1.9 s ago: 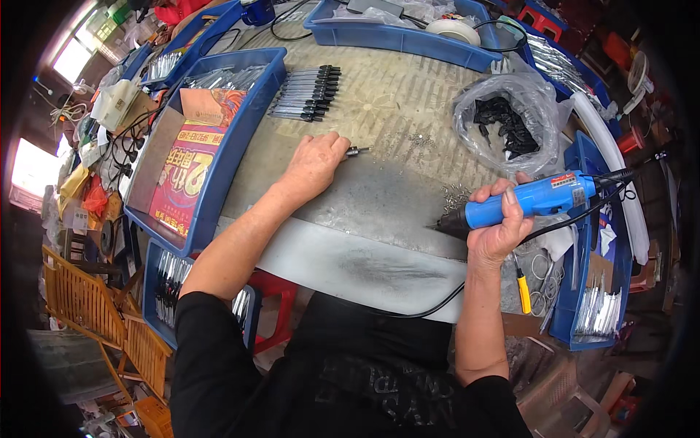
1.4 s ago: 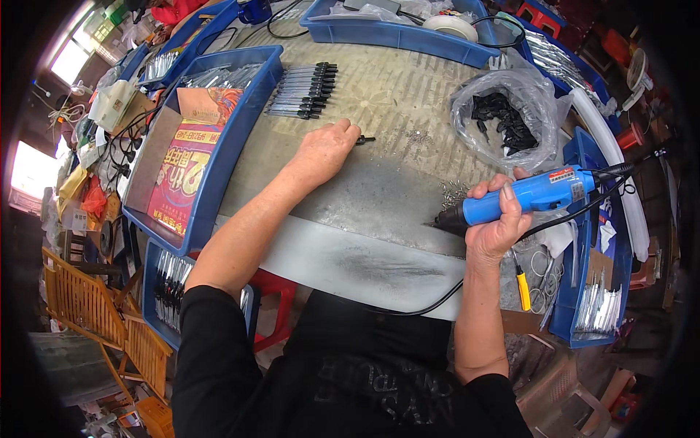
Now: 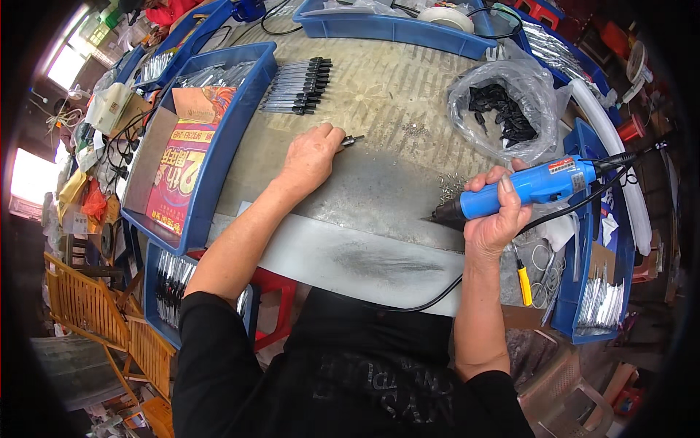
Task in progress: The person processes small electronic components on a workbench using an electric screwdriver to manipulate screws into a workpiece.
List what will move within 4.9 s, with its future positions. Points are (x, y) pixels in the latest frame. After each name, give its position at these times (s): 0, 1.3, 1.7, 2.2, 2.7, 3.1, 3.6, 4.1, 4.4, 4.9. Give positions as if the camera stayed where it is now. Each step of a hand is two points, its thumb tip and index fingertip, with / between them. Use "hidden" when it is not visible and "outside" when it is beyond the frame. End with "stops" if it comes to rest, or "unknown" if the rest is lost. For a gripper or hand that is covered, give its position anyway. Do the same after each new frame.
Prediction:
silver metal workpiece with black head: (345, 142) (346, 151) (345, 149) (358, 146) stops
left hand: (340, 146)/(338, 139) (339, 155)/(338, 148) (340, 154)/(337, 148) (354, 150)/(350, 143) stops

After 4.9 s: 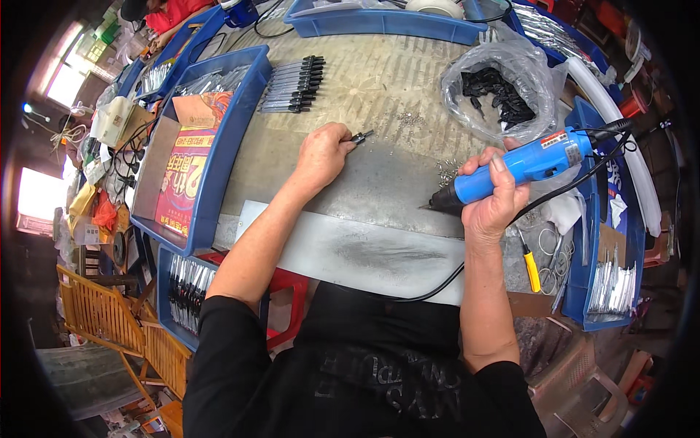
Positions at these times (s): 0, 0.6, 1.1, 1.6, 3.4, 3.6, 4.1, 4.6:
blue electric screwdriver: (518, 168) (518, 168) (515, 163) (449, 88) (392, 61) (428, 65) (451, 82) (449, 90)
silver metal workpiece with black head: (355, 140) (354, 140) (361, 139) (369, 141) (371, 141) (372, 146) (381, 154) (382, 152)
left hand: (351, 145)/(345, 139) (351, 144)/(347, 137) (358, 144)/(351, 142) (364, 146)/(360, 145) (358, 151)/(360, 147) (364, 152)/(359, 148) (367, 162)/(368, 161) (364, 163)/(367, 161)
right hand: (496, 157)/(505, 138) (495, 157)/(505, 138) (483, 155)/(498, 132) (398, 95)/(429, 64) (351, 85)/(367, 61) (376, 78)/(399, 51) (402, 91)/(423, 63) (401, 97)/(422, 73)

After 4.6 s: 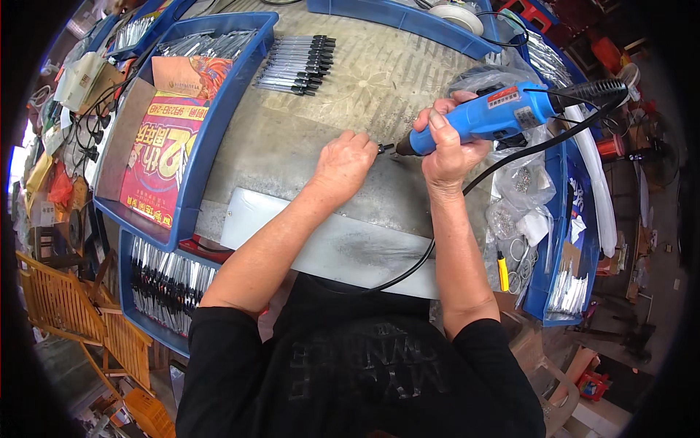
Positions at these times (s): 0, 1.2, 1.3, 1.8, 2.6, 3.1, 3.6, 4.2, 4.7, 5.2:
blue electric screwdriver: (479, 118) (459, 102) (458, 100) (451, 94) (473, 105) (516, 166) (513, 173) stops
silver metal workpiece with black head: (380, 149) (377, 148) (377, 147) (377, 148) (377, 148) (356, 201) (340, 203) stops
silver metal workpiece with black head: (287, 89) (287, 89) (287, 89) (287, 89) (287, 89) (287, 89) (287, 89) (294, 92) (337, 139) (333, 144)
left hand: (361, 158)/(365, 156) (364, 154)/(364, 154) (362, 156)/(365, 155) (366, 156)/(367, 155) (363, 153)/(367, 152) (342, 200)/(343, 195) (298, 125)/(296, 117) (289, 87)/(293, 78) (320, 143)/(328, 135) (327, 150)/(327, 142)
right hand: (436, 114)/(454, 92) (417, 101)/(434, 82) (414, 102)/(434, 80) (406, 99)/(426, 80) (414, 104)/(440, 81) (484, 153)/(505, 132) (487, 162)/(505, 140) (489, 164)/(506, 142) (487, 163)/(505, 141) (485, 160)/(504, 140)

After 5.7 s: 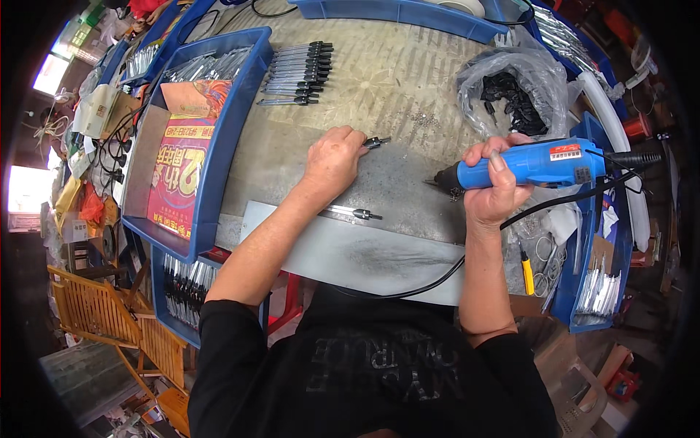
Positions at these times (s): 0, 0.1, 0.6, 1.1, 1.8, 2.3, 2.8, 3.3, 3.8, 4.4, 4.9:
blue electric screwdriver: (527, 165) (526, 165) (524, 164) (498, 123) (448, 87) (444, 88) (422, 71) (493, 101) (493, 108) (494, 112) hidden
silver metal workpiece with black head: (369, 143) (369, 145) (371, 143) (372, 143) (373, 143) (373, 143) (372, 143) (382, 144) (385, 142) (377, 145) (381, 148)
left hand: (363, 149)/(361, 142) (365, 149)/(362, 143) (367, 150)/(362, 147) (370, 149)/(365, 148) (373, 152)/(369, 149) (373, 153)/(369, 150) (370, 148)/(370, 148) (379, 150)/(375, 146) (380, 150)/(376, 149) (373, 154)/(369, 151) (375, 155)/(372, 151)
right hand: (493, 155)/(515, 130) (493, 155)/(515, 130) (491, 154)/(510, 130) (448, 117)/(472, 91) (399, 92)/(420, 67) (394, 97)/(415, 70) (374, 91)/(389, 70) (435, 97)/(459, 67) (443, 105)/(463, 77) (445, 109)/(465, 84) unknown

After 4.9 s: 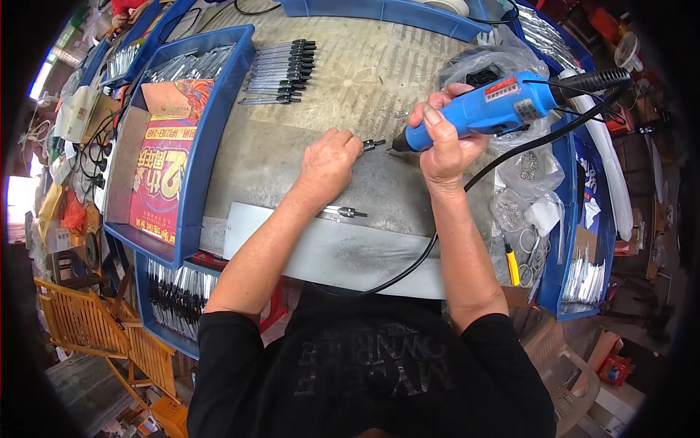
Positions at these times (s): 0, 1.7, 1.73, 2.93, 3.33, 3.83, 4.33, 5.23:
blue electric screwdriver: hidden (472, 110) (471, 110) (433, 80) (398, 64) (486, 132) (503, 165) (505, 169)
silver metal workpiece with black head: (365, 146) (366, 148) (366, 148) (367, 148) (368, 147) (357, 163) (340, 206) (330, 203)
silver metal workpiece with black head: (271, 101) (271, 101) (271, 101) (271, 101) (271, 101) (271, 101) (271, 101) (295, 122)
left hand: (358, 152)/(355, 149) (356, 155)/(354, 153) (356, 155)/(354, 153) (360, 157)/(357, 156) (358, 154)/(359, 154) (354, 162)/(349, 158) (333, 196)/(331, 191) (290, 125)/(286, 118)

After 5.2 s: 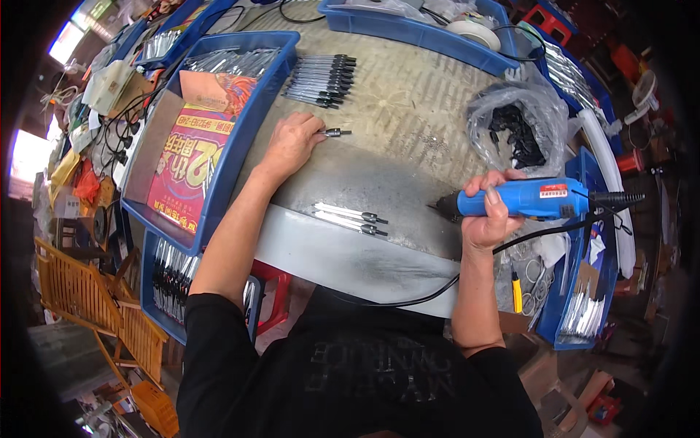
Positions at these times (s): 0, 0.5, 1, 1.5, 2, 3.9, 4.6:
blue electric screwdriver: (521, 200) (520, 200) (521, 200) (519, 199) (519, 198) (459, 99) (454, 96)
silver metal workpiece with black head: (328, 132) (371, 147) (378, 147) (378, 148) (380, 149) (386, 147) hidden
left hand: (322, 135)/(320, 128) (364, 151)/(361, 147) (372, 153)/(368, 148) (374, 152)/(371, 145) (375, 153)/(368, 150) (379, 154)/(375, 152) unknown
right hand: (492, 190)/(511, 165) (488, 190)/(509, 165) (489, 188)/(509, 166) (487, 188)/(508, 165) (487, 187)/(506, 166) (419, 100)/(438, 80) (414, 98)/(432, 80)

